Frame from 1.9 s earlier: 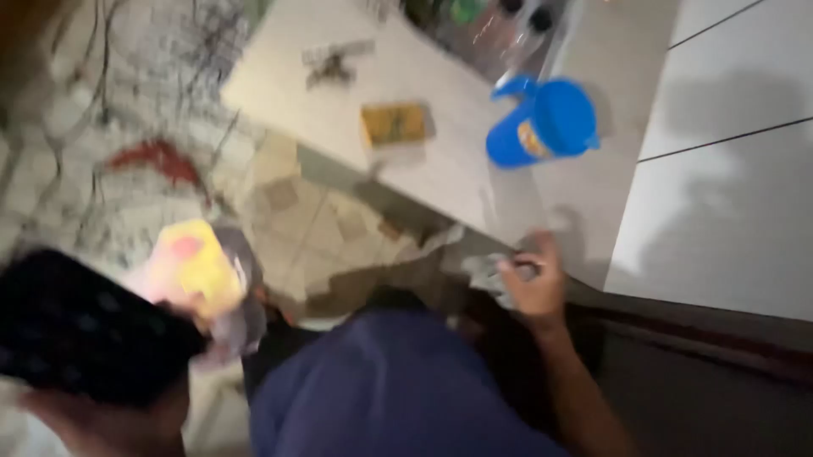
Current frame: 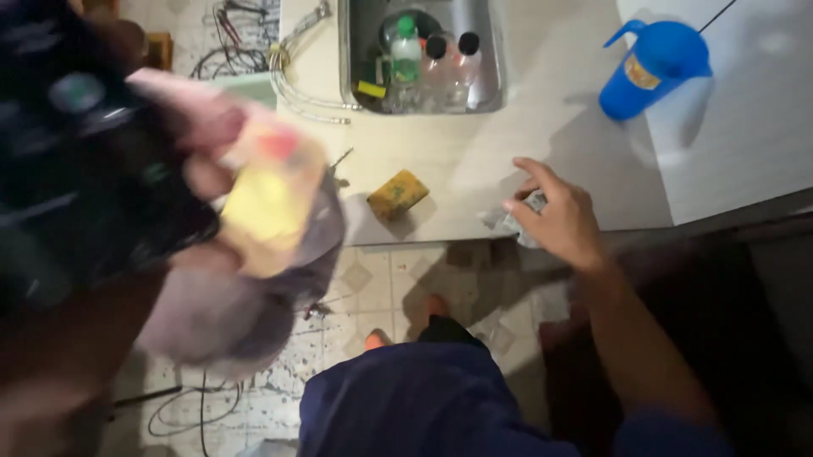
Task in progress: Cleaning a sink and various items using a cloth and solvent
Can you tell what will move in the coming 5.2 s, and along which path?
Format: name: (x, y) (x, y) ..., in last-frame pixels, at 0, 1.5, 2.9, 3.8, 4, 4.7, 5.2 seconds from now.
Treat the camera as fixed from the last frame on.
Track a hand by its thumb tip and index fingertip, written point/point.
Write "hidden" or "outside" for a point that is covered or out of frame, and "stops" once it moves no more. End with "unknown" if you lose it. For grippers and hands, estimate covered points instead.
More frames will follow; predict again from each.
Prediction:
black smartphone: hidden (694, 21) (337, 154) outside outside outside outside
pink plastic bag: hidden (587, 147) (515, 113) stops
grey cloth rag: (521, 220) hidden (654, 194) stops
right hand: (508, 207)/(514, 163) (591, 169)/(586, 166) (365, 180)/(366, 152) outside outside outside outside

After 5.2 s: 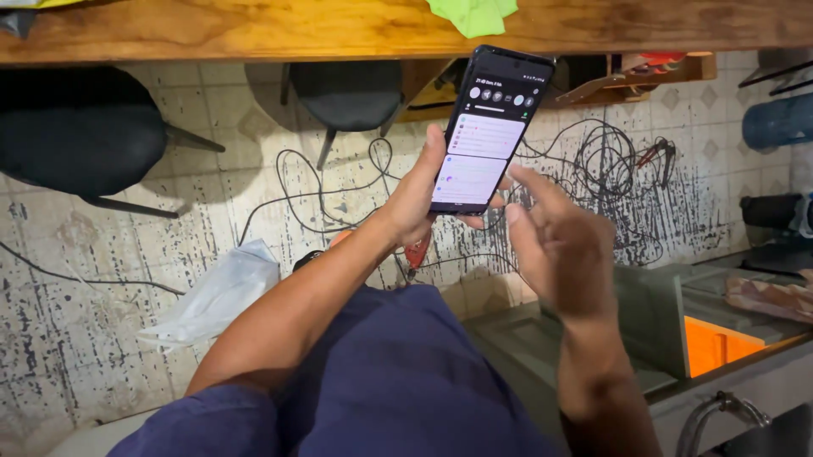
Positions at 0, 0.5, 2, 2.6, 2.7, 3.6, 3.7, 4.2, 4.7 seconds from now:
black smartphone: (490, 131) (460, 110) (418, 37) outside outside hidden hidden hidden hidden
left hand: (435, 120)/(503, 157) (399, 104)/(474, 137) (359, 19)/(440, 64) outside outside unknown
right hand: (518, 208)/(506, 173) (473, 152)/(457, 102) (480, 167)/(469, 133) (479, 300)/(493, 267) (480, 307)/(496, 275) outside outside outside outside

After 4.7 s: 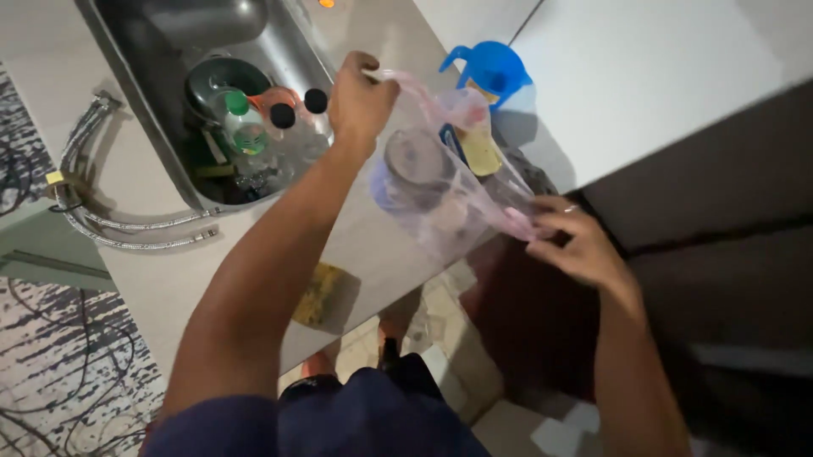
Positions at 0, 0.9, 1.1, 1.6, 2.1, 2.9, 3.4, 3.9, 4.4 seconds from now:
pink plastic bag: (447, 178) (469, 186) (480, 196) (490, 197) (507, 188) (518, 181) (539, 183) (512, 183) (494, 192)
blue rectangular solvent can: (470, 146) (485, 137) (506, 127) (519, 124) (532, 121) (579, 94) (574, 104) (558, 93) (577, 59)
small red cap: (476, 114) (491, 108) (535, 83) (548, 73) (563, 90) (643, 36) (597, 60) (557, 29) hidden
left hand: (389, 91)/(382, 66) (494, 53)/(482, 66) (451, 64)/(448, 71) (491, 80)/(478, 47) (495, 86)/(492, 89) (513, 64)/(504, 65) (577, 116)/(585, 61) (548, 92)/(559, 41) (556, 49)/outside
right hand: (538, 233)/(535, 225) (483, 159)/(503, 102) (516, 148)/(556, 72) (531, 129)/(566, 77) (554, 138)/(581, 81) (615, 92)/(664, 52) (579, 116)/(649, 52) (567, 135)/(563, 140) (552, 147)/(551, 142)

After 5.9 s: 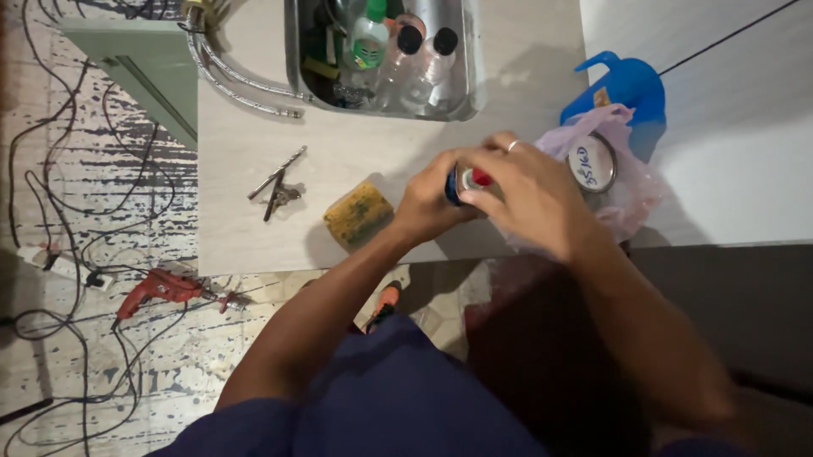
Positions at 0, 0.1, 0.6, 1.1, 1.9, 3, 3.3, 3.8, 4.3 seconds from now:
blue rectangular solvent can: (462, 185) (459, 183) (458, 181) (468, 182) (482, 191) (477, 192) (477, 192) (477, 192) (484, 191)
small red cap: (481, 176) (477, 174) hidden hidden (478, 231) stops
grey cloth rag: hidden hidden hidden hidden hidden (673, 335) (514, 338) (393, 299) (449, 152)
left hand: (489, 210)/(471, 156) (489, 210)/(472, 156) (485, 215)/(471, 157) (486, 217)/(470, 159) (485, 217)/(469, 154) (482, 261)/(463, 230) (506, 403)/(510, 291) (398, 356)/(377, 268) (436, 193)/(439, 136)
right hand: (473, 191)/(468, 170) (474, 187)/(479, 175) (475, 198)/(469, 180) (484, 178)/(485, 167) (476, 234)/(481, 232) (718, 359)/(714, 327) (589, 344)/(565, 287) (423, 316)/(437, 291) (471, 215)/(489, 182)

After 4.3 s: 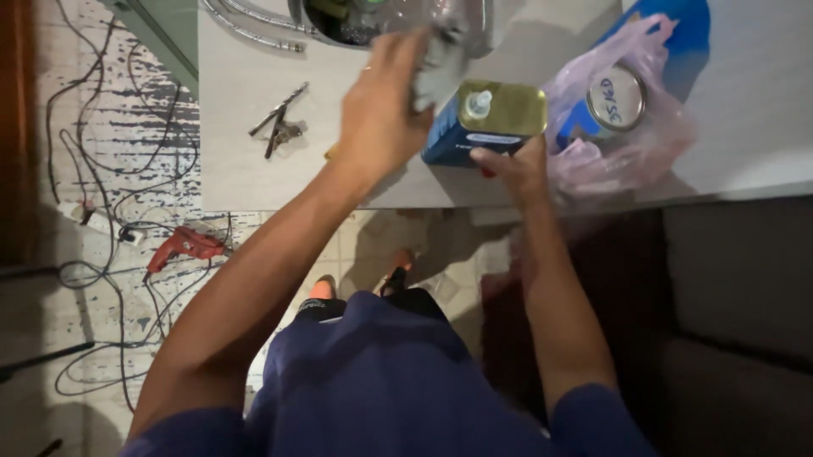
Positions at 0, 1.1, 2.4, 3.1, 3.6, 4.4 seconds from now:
blue rectangular solvent can: (485, 124) (384, 87) (434, 58) (478, 119) (468, 125) (468, 125)
small red cap: (488, 171) (488, 171) (488, 171) hidden hidden (536, 123)
grey cloth rag: (440, 66) (321, 70) (350, 58) (403, 79) (394, 90) (359, 103)
left hand: (427, 115)/(427, 45) (339, 118)/(333, 101) (364, 97)/(371, 80) (413, 103)/(411, 83) (398, 113)/(393, 90) (368, 128)/(358, 107)
right hand: (472, 152)/(492, 117) (379, 120)/(374, 8) (424, 118)/(421, 1) (464, 144)/(506, 104) (476, 182)/(487, 167) (538, 122)/(542, 104)

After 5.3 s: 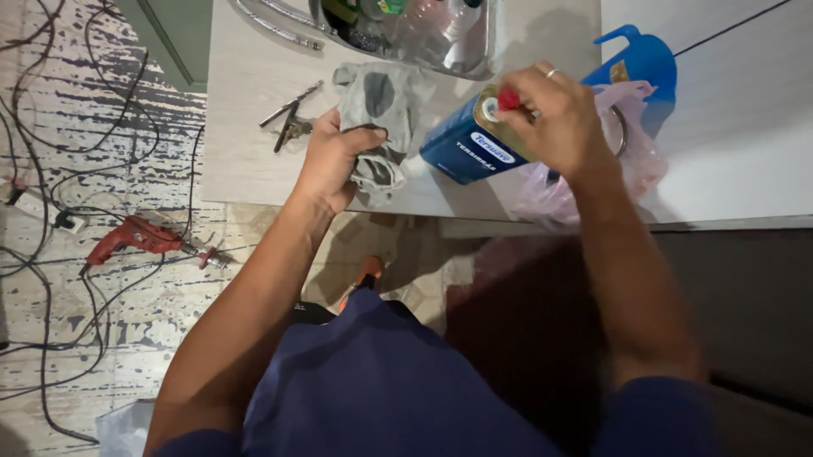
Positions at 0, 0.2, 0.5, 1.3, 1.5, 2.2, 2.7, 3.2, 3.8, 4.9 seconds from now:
grey cloth rag: (379, 112) (368, 112) (359, 113) (358, 104) (373, 123) outside outside outside outside outside
left hand: (384, 136)/(375, 120) (375, 137)/(366, 121) (364, 136)/(356, 119) (373, 137)/(367, 115) (382, 146)/(363, 106) (278, 31)/outside outside outside outside outside
right hand: (497, 113)/(504, 91) (492, 130)/(492, 83) (500, 120)/(508, 94) (491, 97)/(511, 30) (401, 139)/(434, 54) (345, 2)/outside outside outside outside outside

